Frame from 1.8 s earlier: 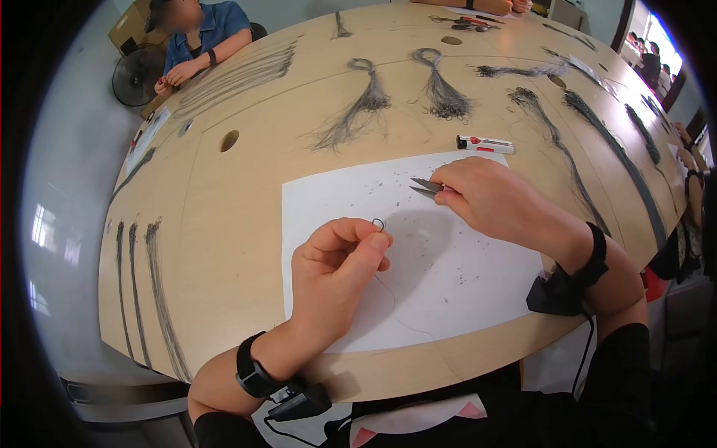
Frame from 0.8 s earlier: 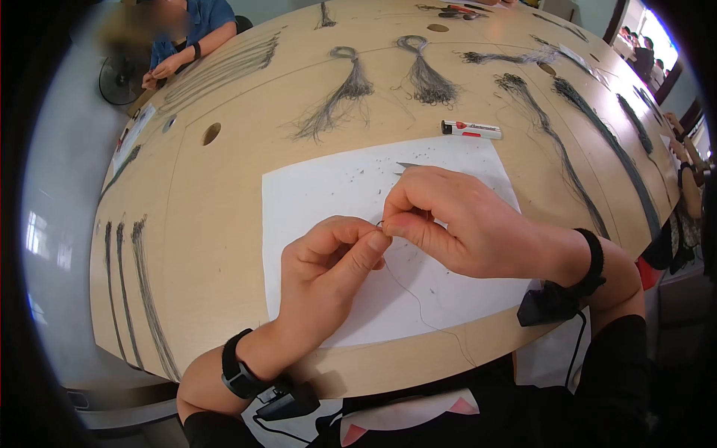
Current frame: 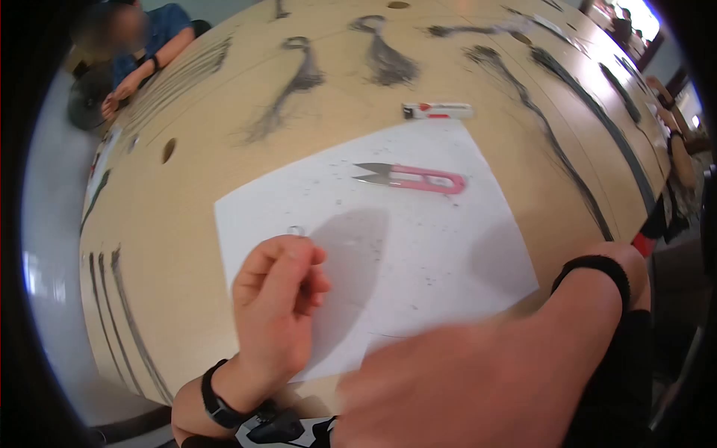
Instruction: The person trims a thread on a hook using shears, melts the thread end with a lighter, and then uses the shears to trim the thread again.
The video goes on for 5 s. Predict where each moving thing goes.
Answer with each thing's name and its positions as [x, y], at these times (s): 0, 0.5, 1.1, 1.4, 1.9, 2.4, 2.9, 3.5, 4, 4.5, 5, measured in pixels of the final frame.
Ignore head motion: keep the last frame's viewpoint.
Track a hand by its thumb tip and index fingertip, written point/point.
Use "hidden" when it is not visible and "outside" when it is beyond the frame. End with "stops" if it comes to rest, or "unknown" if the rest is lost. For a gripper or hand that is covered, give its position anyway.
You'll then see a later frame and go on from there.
pink-handled thread shears: [407, 177] [407, 177] [407, 177] [407, 177] [407, 177] [396, 179] [365, 156] [355, 214] [346, 230] [333, 243] [335, 230]
small metal hook with thread: [297, 232] [308, 241] [318, 238] [324, 240] [321, 243] [307, 233] [302, 233] [315, 240] [291, 235] [302, 245] [293, 247]
left hand: [295, 248]/[303, 248] [305, 261]/[317, 254] [303, 251]/[321, 247] [312, 260]/[330, 247] [315, 262]/[330, 255] [304, 249]/[313, 247] [299, 249]/[306, 246] [314, 260]/[325, 253] [290, 251]/[313, 248] [299, 261]/[315, 249] [295, 259]/[311, 254]
right hand: outside [334, 251]/[331, 241] [340, 244]/[345, 238] [344, 240]/[349, 235] [345, 252]/[351, 241] [425, 195]/[427, 169] [401, 165]/[402, 152] [326, 239]/[333, 225] [327, 255]/[337, 225] [317, 278]/[330, 230] [315, 279]/[326, 225]

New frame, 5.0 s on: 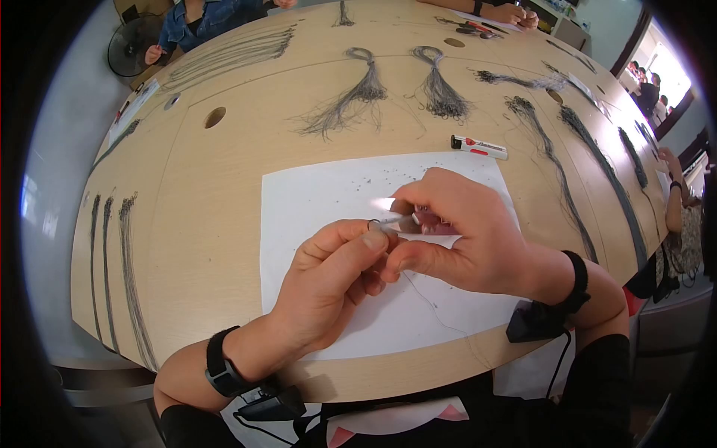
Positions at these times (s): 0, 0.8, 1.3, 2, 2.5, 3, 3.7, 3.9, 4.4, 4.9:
pink-handled thread shears: [419, 217] [424, 252] [432, 223] [415, 230] [414, 231] [425, 229] [423, 257] [435, 226] [418, 233] [415, 237]
right hand: [394, 253]/[408, 213] [414, 246]/[413, 229] [398, 264]/[420, 212] [395, 255]/[409, 215] [392, 249]/[401, 215] [397, 260]/[409, 220] [414, 263]/[406, 233] [403, 259]/[419, 219] [393, 267]/[408, 224] [392, 270]/[417, 234]

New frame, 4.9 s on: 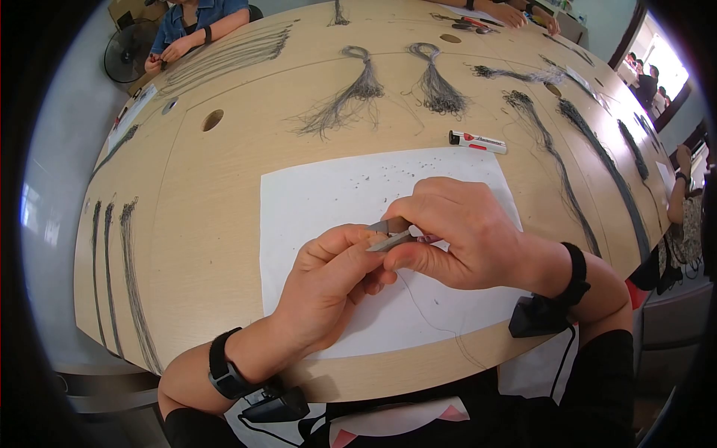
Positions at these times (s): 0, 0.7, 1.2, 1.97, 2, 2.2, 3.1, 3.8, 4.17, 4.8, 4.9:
pink-handled thread shears: [413, 233] [414, 233] [435, 222] [431, 213] [427, 216] [421, 222] [413, 234] [430, 211] [434, 230] [418, 236] [417, 237]
small metal hook with thread: [384, 230] [378, 227] [388, 231] [370, 218] [369, 217] [371, 218] [382, 231] stops
left hand: [374, 243]/[386, 241] [369, 247]/[382, 232] [384, 245]/[396, 247] [363, 231]/[379, 232] [362, 231]/[378, 231] [363, 234]/[378, 230] [373, 239]/[383, 242] stops
right hand: [390, 267]/[416, 230] [393, 264]/[419, 237] [407, 233]/[406, 220] [406, 247]/[414, 209] [405, 251]/[415, 211] [407, 246]/[410, 219] [399, 256]/[409, 233] [410, 233]/[408, 215] [412, 242]/[409, 226] [401, 268]/[404, 230] [399, 267]/[405, 232]

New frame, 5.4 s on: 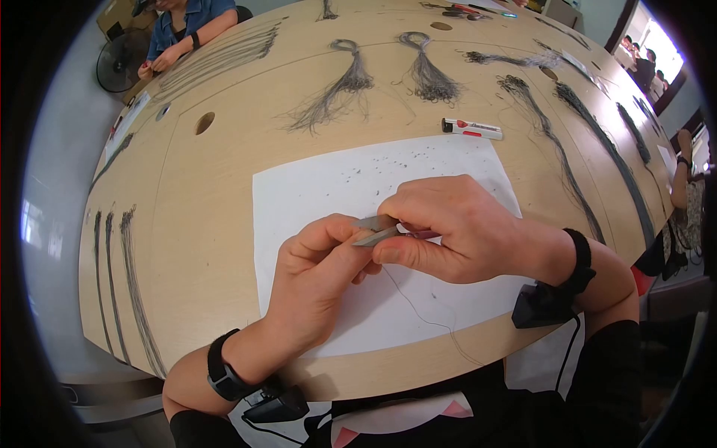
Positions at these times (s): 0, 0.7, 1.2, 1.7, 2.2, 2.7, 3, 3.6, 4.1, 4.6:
pink-handled thread shears: [403, 228] [423, 205] [418, 212] [406, 229] [397, 230] [422, 221] [423, 214] [409, 232] [403, 230] [424, 212]
small metal hook with thread: [373, 226] [365, 222] [356, 218] [377, 229] [367, 227] [374, 231] [356, 217] [378, 231] [369, 226] [374, 226]
right hand: [384, 256]/[416, 237] [393, 229]/[408, 225] [390, 252]/[399, 214] [385, 268]/[406, 231] [386, 254]/[418, 238] [395, 239]/[404, 228] [398, 237]/[403, 213] [387, 272]/[410, 234] [386, 263]/[419, 239] [395, 233]/[398, 214]

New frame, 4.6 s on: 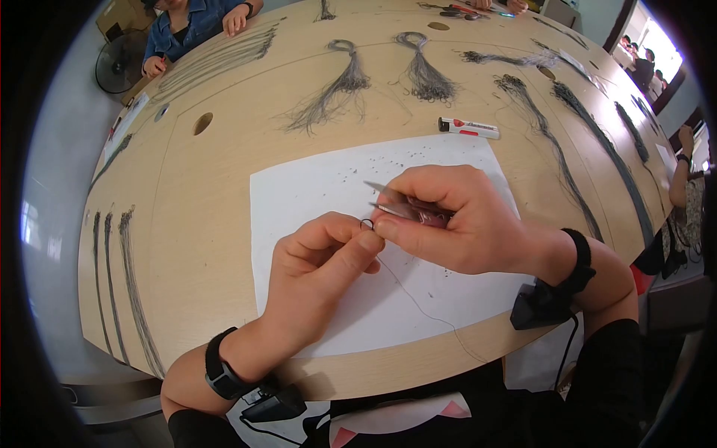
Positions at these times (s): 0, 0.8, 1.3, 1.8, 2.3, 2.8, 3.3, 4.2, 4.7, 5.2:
pink-handled thread shears: [419, 211] [405, 230] [400, 232] [406, 228] [403, 231] [422, 212] [427, 207] [402, 230] [411, 215] [404, 227]
small metal hook with thread: [369, 225] [372, 228] [365, 225] [361, 221] [372, 230] [366, 223] [358, 214] [372, 230] [363, 222] [372, 229]
left hand: [367, 239]/[373, 239] [362, 240]/[371, 237] [363, 242]/[371, 239] [357, 234]/[368, 234] [365, 243]/[374, 240] [366, 243]/[372, 240] [357, 228]/[372, 232] [362, 245]/[371, 242] [361, 239]/[369, 241] [366, 245]/[372, 243]
right hand: [390, 232]/[393, 213] [387, 272]/[393, 226] [383, 261]/[405, 237] [386, 267]/[400, 229] [383, 262]/[401, 233] [391, 242]/[399, 218] [399, 226]/[401, 209] [384, 260]/[399, 232] [387, 245]/[399, 219] [386, 264]/[399, 230]

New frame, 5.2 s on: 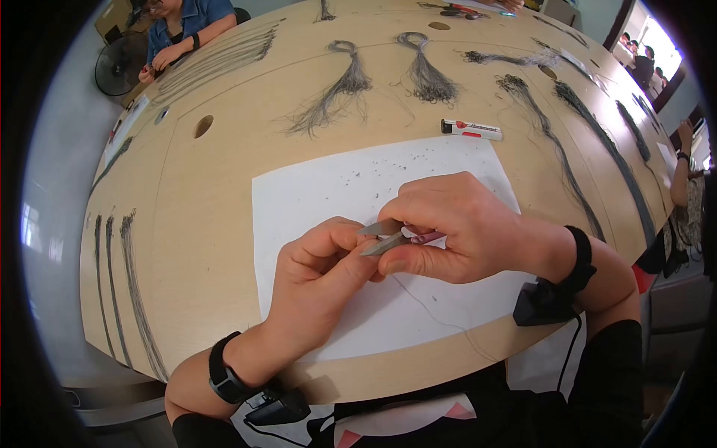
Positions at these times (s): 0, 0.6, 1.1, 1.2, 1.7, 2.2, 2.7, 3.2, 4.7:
pink-handled thread shears: [409, 233] [399, 220] [422, 216] [422, 217] [414, 225] [407, 236] [411, 226] [411, 230] [406, 232]
left hand: [370, 251]/[376, 249] [369, 250]/[374, 245] [379, 249]/[388, 246] [373, 245]/[386, 246] [356, 235]/[371, 238] [368, 250]/[378, 251] [369, 244]/[376, 245] [366, 243]/[377, 244] [370, 251]/[376, 248]
right hand: [391, 270]/[403, 235] [388, 255]/[410, 238] [395, 238]/[396, 223] [394, 236]/[397, 224] [393, 266]/[402, 222] [389, 272]/[401, 237] [390, 265]/[406, 231] [387, 269]/[409, 231] [392, 269]/[419, 237]

